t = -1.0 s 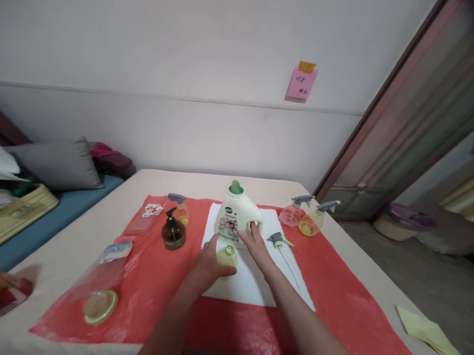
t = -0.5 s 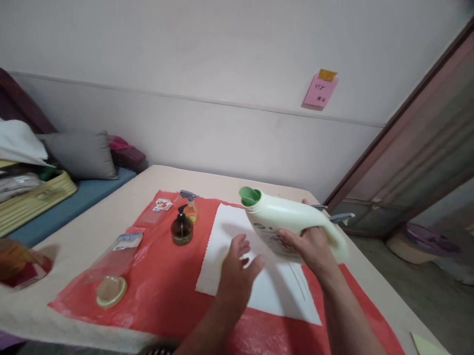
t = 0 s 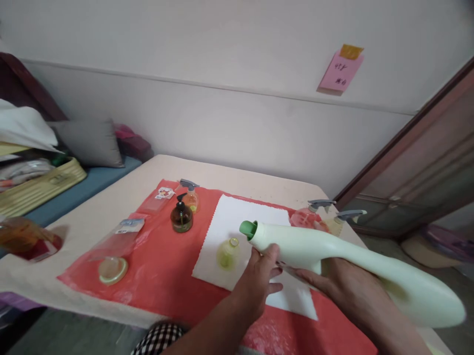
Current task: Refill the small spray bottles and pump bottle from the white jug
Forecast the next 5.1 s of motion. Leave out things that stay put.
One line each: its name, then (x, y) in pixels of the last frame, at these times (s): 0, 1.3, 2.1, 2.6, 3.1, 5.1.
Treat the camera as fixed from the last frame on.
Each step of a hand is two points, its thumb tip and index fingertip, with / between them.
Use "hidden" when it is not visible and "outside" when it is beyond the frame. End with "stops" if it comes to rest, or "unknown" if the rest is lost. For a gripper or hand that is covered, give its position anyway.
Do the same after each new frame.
white detergent jug with green spout: (333, 261) (330, 268) stops
left hand: (271, 243)/(270, 241) (259, 245)/(276, 247) stops
right hand: (300, 262)/(311, 256) (295, 268)/(301, 228) (296, 265)/(294, 229) stops

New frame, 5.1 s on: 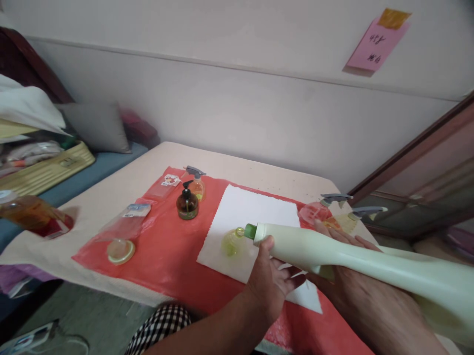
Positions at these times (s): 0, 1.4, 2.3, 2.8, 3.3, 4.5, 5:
white detergent jug with green spout: (347, 266) (347, 266) (347, 267) (347, 264) (327, 244) (263, 204) (263, 204)
grey and green trigger spray head: hidden hidden hidden hidden hidden (290, 234) (369, 223)
left hand: (268, 238)/(288, 241) (269, 237)/(289, 241) (268, 238)/(288, 241) (268, 236)/(287, 242) (297, 265)/(278, 251) (239, 251)/(231, 223) (240, 253)/(234, 227)
right hand: (315, 261)/(312, 224) (316, 262)/(313, 226) (312, 263)/(312, 224) (308, 263)/(315, 227) (305, 240)/(313, 229) (289, 238)/(288, 234) (360, 224)/(353, 226)

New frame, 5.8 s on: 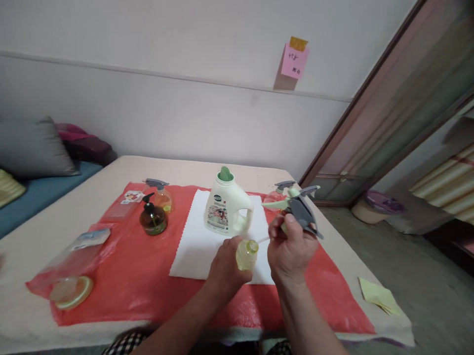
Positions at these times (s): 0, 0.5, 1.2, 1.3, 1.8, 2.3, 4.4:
small yellow translucent spray bottle: (247, 255) (233, 241) (239, 242) (239, 241) (242, 261) (238, 243) hidden
grey and green trigger spray head: (298, 209) (251, 212) (255, 212) (257, 211) (254, 214) (249, 212) hidden
left hand: (247, 268)/(244, 243) (234, 255)/(229, 227) (235, 249)/(233, 226) (234, 247)/(233, 225) (252, 268)/(250, 234) (241, 249)/(233, 225) (228, 230)/(221, 228)
right hand: (285, 214)/(283, 215) (245, 225)/(237, 219) (248, 224)/(242, 220) (249, 223)/(243, 219) (256, 224)/(247, 224) (240, 221)/(233, 222) unknown

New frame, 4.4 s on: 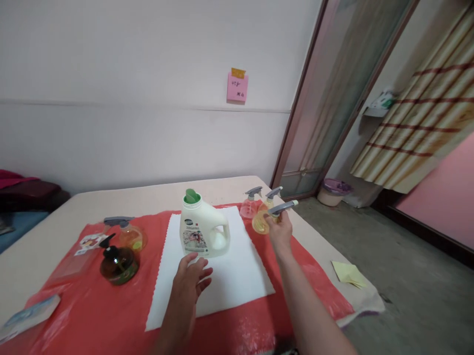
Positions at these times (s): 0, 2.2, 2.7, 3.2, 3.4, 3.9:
round yellow translucent spray bottle: (131, 240) (131, 240) (163, 251) (213, 270) (225, 276) (213, 282)
grey and peach trigger spray head: (118, 222) (118, 222) (154, 221) (206, 219) (238, 218) (226, 230)
left hand: (202, 255)/(198, 254) (142, 259)/(143, 262) (124, 266)/(127, 264) (213, 294)/(186, 258) (206, 282)/(217, 265) (224, 289)/(205, 256)

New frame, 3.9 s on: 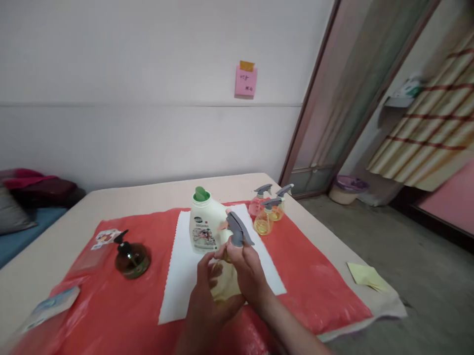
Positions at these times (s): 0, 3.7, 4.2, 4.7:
white detergent jug with green spout: (207, 222) (259, 256) stops
round yellow translucent spray bottle: (224, 279) (184, 283) stops
left hand: (236, 288)/(215, 253) (211, 259)/(231, 251) stops
right hand: (228, 237)/(221, 251) (247, 256)/(231, 231) stops

